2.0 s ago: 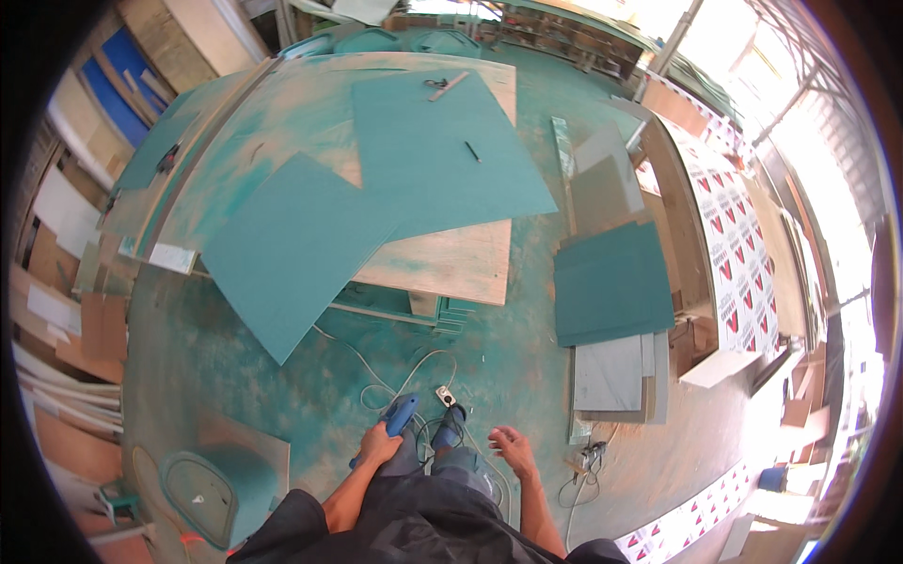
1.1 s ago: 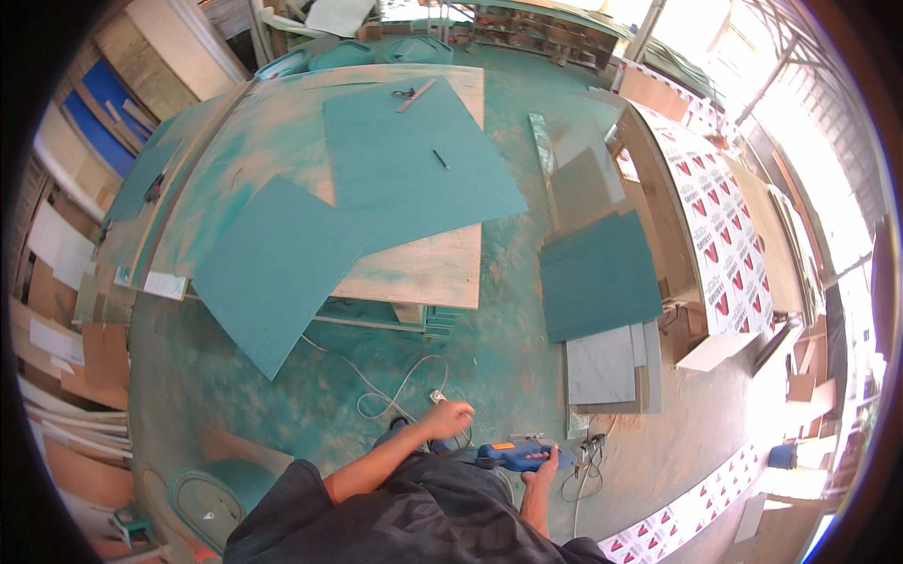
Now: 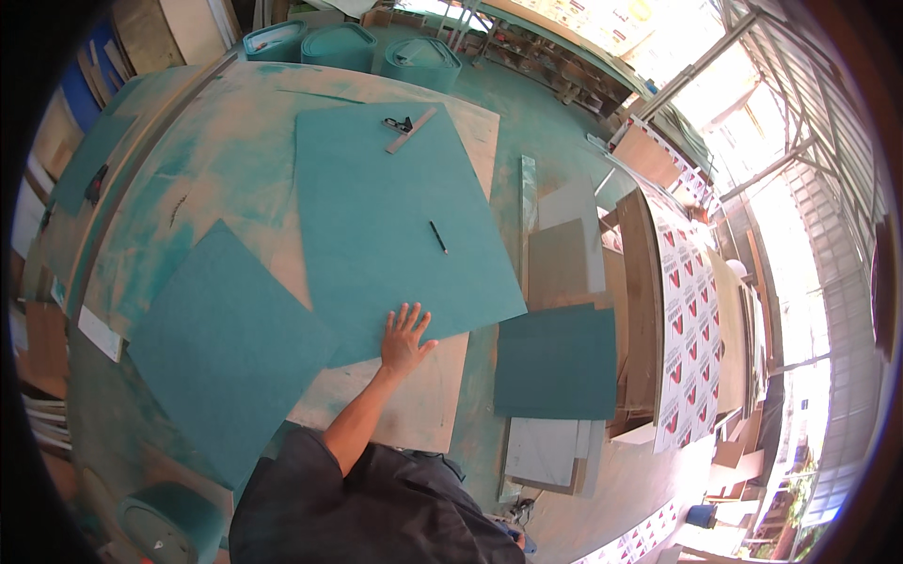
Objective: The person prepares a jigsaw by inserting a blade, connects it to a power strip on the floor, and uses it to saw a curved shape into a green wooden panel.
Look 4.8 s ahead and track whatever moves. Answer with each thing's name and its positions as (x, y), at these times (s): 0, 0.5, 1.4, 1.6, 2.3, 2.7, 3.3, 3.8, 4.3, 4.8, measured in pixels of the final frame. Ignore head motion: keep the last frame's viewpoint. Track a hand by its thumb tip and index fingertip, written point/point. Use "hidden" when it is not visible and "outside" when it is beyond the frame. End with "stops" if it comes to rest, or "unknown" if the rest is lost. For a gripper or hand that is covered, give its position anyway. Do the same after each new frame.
blue jigsaw: (516, 537) (532, 505) (549, 435) (546, 431) (534, 460) (535, 474) (516, 466) (505, 441) (483, 431) (482, 439)
smaller green wooden panel: (229, 350) (229, 350) (219, 336) (220, 340) (336, 387) (349, 373) (357, 376) (380, 377) (389, 366) (398, 363)
larger green wooden panel: (397, 228) (413, 181) (410, 169) stops
left hand: (435, 342)/(428, 313) (488, 256)/(472, 235) (230, 434)/(213, 459) (260, 441)/(247, 453) (369, 503)/(348, 500) (378, 495)/(356, 500) (422, 354)/(407, 330) (474, 372)/(468, 334) (469, 398)/(462, 336) (469, 401)/(460, 336)
right hand: (526, 528)/(513, 531) (547, 485)/(535, 491) (547, 434)/(548, 436) (545, 429)/(546, 429) (532, 452)/(532, 458) (544, 468)/(541, 472) (531, 455)/(526, 462) (517, 434)/(511, 445) (475, 433)/(476, 441) (471, 444)/(474, 448)

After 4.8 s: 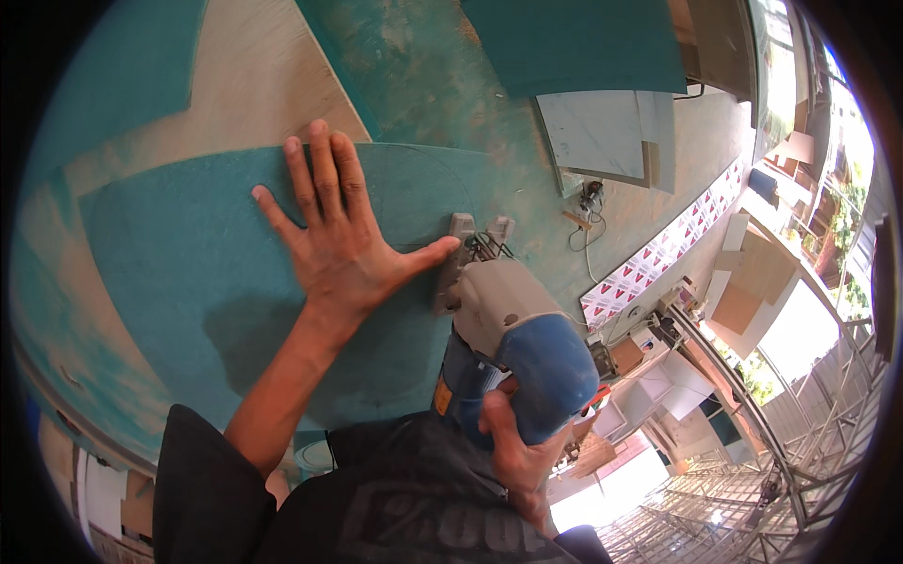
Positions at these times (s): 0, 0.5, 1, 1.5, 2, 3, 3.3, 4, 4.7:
blue jigsaw: (511, 352) (514, 349) (517, 345) (518, 349) (520, 346) (524, 341) (527, 338) (529, 334) (533, 326)
right hand: (491, 392)/(501, 385) (503, 381)/(508, 383) (507, 378)/(517, 375) (511, 376)/(517, 375) (516, 375)/(521, 373) (522, 375)/(532, 357) (523, 376)/(535, 354) (531, 365)/(537, 359) (534, 358)/(542, 352)

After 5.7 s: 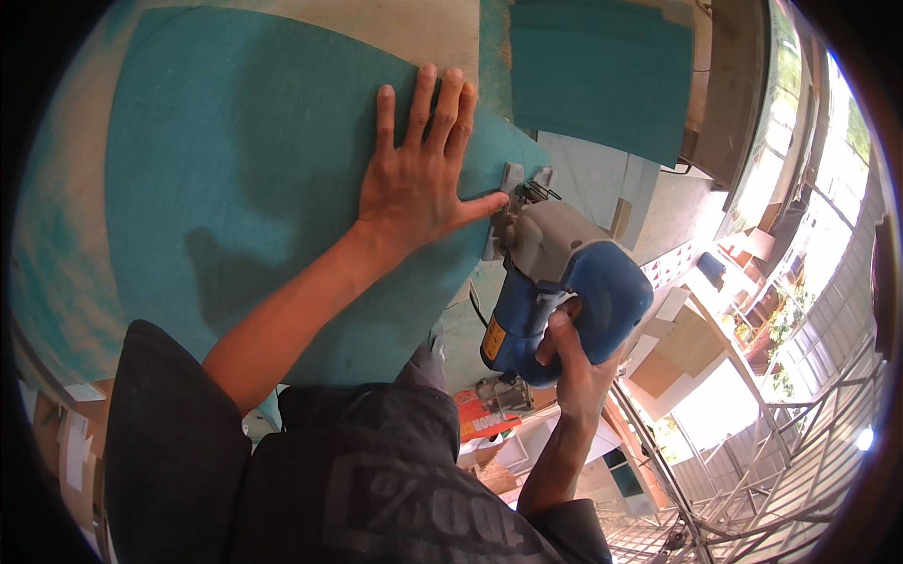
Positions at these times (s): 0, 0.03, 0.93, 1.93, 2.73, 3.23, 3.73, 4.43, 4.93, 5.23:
blue jigsaw: (557, 288) (557, 285) (547, 310) (555, 303) (559, 300) (563, 295) (567, 288) (573, 280) (576, 275) (577, 272)
left hand: (498, 200)/(466, 88) (499, 198)/(466, 88) (496, 228)/(478, 112) unknown
right hand: (557, 314)/(560, 313) (557, 313)/(560, 313) (539, 346)/(553, 325) (546, 337)/(558, 321) (553, 330)/(565, 314) (556, 325)/(569, 311) (563, 319)/(570, 317) (570, 312)/(576, 316) stops

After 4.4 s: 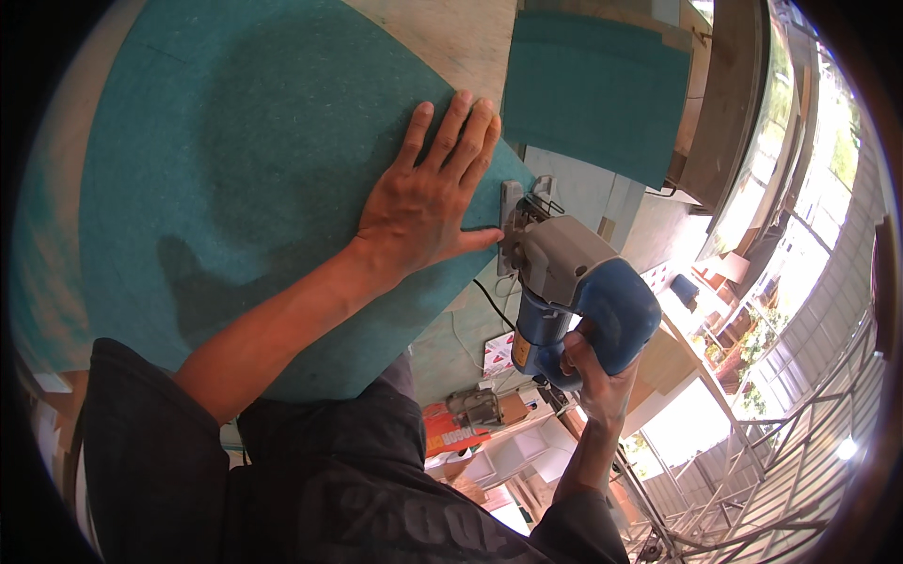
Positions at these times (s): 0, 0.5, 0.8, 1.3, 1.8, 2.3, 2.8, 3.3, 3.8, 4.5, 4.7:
blue jigsaw: (576, 298) (579, 293) (580, 290) (580, 285) (584, 280) (588, 274) (585, 276) stops
right hand: (572, 331)/(577, 335) (576, 327)/(580, 330) (577, 326)/(581, 330) (578, 325)/(585, 327) (581, 325)/(590, 319) (588, 321)/(593, 316) (585, 316)/(587, 322) (577, 322)/(580, 326) stops

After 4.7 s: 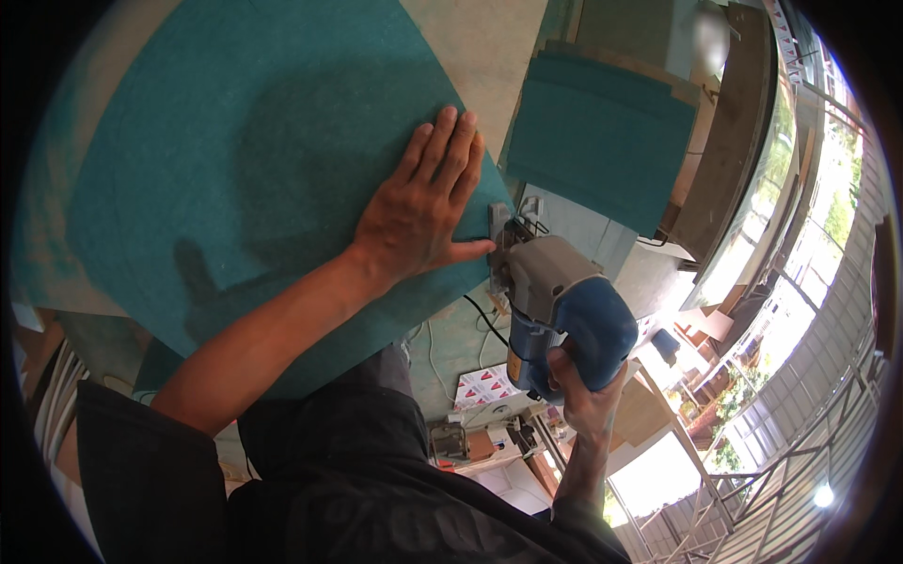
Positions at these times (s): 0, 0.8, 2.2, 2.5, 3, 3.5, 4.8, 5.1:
blue jigsaw: (563, 312) (567, 308) (571, 296) (571, 294) (572, 296) (573, 288) (576, 282) (577, 292)
right hand: (555, 351)/(557, 356) (557, 348)/(560, 355) (562, 344)/(570, 340) (563, 345)/(570, 338) (566, 338)/(571, 341) (570, 334)/(573, 338) (573, 328)/(575, 330) (578, 323)/(578, 320)

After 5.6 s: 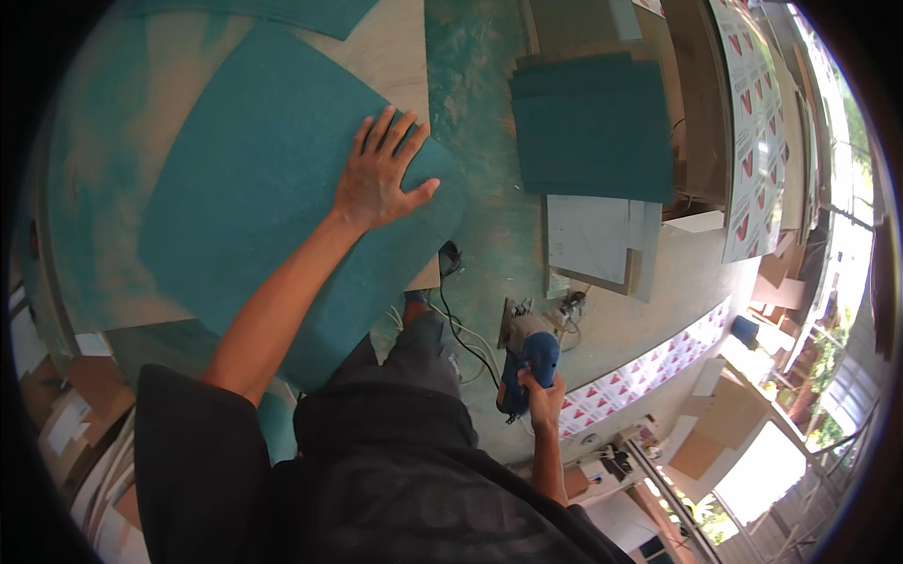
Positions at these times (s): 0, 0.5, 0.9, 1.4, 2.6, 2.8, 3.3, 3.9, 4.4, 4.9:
blue jigsaw: (526, 360) (502, 388) (513, 379) (522, 350) (525, 365) (532, 361) (515, 341) (470, 314) (464, 315) (472, 314)
smaller green wooden panel: (299, 197) (294, 231) (273, 203) (286, 218) (307, 252) (306, 243) (301, 240) (312, 218) (322, 198) (331, 193)
left hand: (430, 178)/(423, 126) (422, 188)/(450, 170) (219, 310)/(197, 320) (300, 339)/(313, 338) (440, 245)/(424, 203) (442, 229)/(429, 176) (450, 207)/(427, 154) (467, 221)/(430, 149) (459, 238)/(435, 156) (456, 236)/(450, 159)
right hand: (522, 373)/(527, 369) (499, 389)/(502, 391) (511, 377)/(513, 377) (517, 356)/(520, 353) (523, 361)/(526, 360) (532, 358)/(535, 356) (522, 348)/(524, 341) (467, 329)/(473, 323) (449, 330)/(463, 330) (458, 338)/(470, 332)

